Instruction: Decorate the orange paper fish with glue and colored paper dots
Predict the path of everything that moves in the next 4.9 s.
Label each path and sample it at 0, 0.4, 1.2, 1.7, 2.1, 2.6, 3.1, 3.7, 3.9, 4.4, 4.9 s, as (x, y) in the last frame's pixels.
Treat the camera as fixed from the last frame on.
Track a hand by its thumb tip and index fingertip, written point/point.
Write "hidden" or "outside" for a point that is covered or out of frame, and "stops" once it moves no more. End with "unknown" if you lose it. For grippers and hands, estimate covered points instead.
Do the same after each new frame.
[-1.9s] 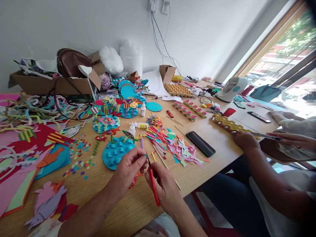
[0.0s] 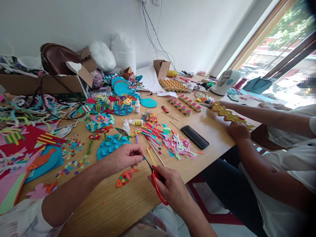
red-handled scissors: (156, 180) (158, 179) (163, 161) (160, 170) (156, 179) (155, 178) (157, 177) (160, 177) (165, 165) (157, 158) (162, 154)
small blue paper dot: (144, 158) (145, 156) (151, 162) (148, 156) (149, 153) (149, 154) (149, 154) (148, 155) (149, 157) (148, 160) (150, 158)
left hand: (146, 159)/(143, 160) (146, 158)/(145, 158) (152, 163)/(151, 165) (151, 156)/(148, 159) (149, 152)/(149, 155) (151, 153)/(149, 155) (151, 154)/(149, 157) (152, 155)/(148, 156) (152, 158)/(149, 158) (147, 162)/(148, 165) (152, 160)/(149, 161)
right hand: (151, 176)/(159, 184) (153, 174)/(160, 183) (153, 163)/(156, 161) (151, 167)/(154, 168) (148, 170)/(153, 178) (149, 171)/(155, 178) (150, 171)/(158, 180) (153, 171)/(161, 179) (153, 167)/(158, 165) (151, 161)/(152, 158) (151, 157)/(156, 154)

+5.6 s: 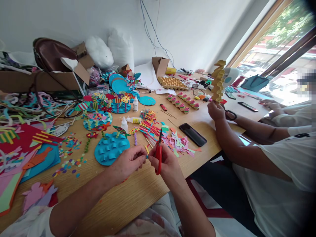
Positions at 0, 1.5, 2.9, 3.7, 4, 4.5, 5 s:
red-handled scissors: (159, 153) (152, 174) (151, 173) (152, 175) (152, 175) (160, 171) (171, 164)
small blue paper dot: (147, 157) (146, 152) (144, 154) (142, 156) (141, 155) (139, 155) (134, 160)
left hand: (149, 158)/(146, 160) (148, 152)/(147, 154) (147, 154)/(146, 157) (146, 157)/(143, 159) (146, 157)/(141, 158) (142, 156)/(138, 156) (135, 160)/(133, 161)
right hand: (147, 156)/(152, 154) (146, 168)/(151, 172) (147, 169)/(152, 174) (148, 172)/(153, 178) (150, 172)/(154, 178) (157, 167)/(161, 173) (172, 163)/(174, 166)

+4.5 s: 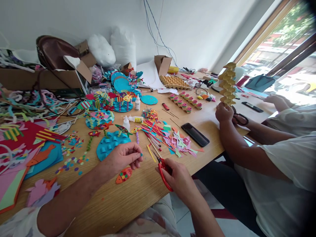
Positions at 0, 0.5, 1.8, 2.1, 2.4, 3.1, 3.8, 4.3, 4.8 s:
red-handled scissors: (162, 170) (173, 164) stops
small blue paper dot: (141, 155) (136, 159) (130, 164) hidden hidden hidden hidden hidden hidden
left hand: (145, 156)/(140, 156) (138, 160)/(135, 160) (121, 166)/(123, 167) (116, 182)/(122, 182) stops
right hand: (159, 167)/(163, 173) (174, 163)/(176, 166) (133, 164)/(132, 167) (131, 167)/(128, 171) (128, 169)/(126, 174) (128, 170)/(126, 173) (129, 168)/(125, 172) (127, 168)/(122, 174) (128, 169)/(123, 174)

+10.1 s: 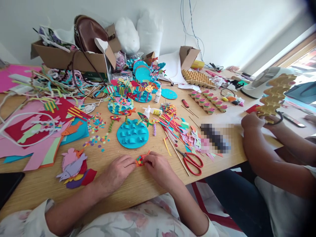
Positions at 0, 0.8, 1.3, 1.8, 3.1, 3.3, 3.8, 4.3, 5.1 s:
left hand: (133, 167)/(138, 168) (98, 150)/(102, 150) (98, 145)/(100, 148) (98, 145)/(98, 149) (87, 140)/(91, 141) (98, 140)/(102, 140) (103, 136)/(105, 138) stops
right hand: (148, 162)/(142, 165) (157, 166)/(154, 167) stops

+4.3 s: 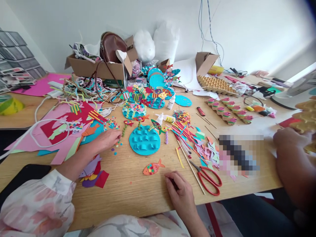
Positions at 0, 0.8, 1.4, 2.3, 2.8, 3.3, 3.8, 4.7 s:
left hand: (117, 139)/(118, 142) (118, 141)/(119, 142) (117, 140)/(119, 143) (115, 140)/(117, 141) (114, 138)/(116, 140) (117, 140)/(116, 143) (115, 134)/(115, 136) (111, 140)/(114, 143)

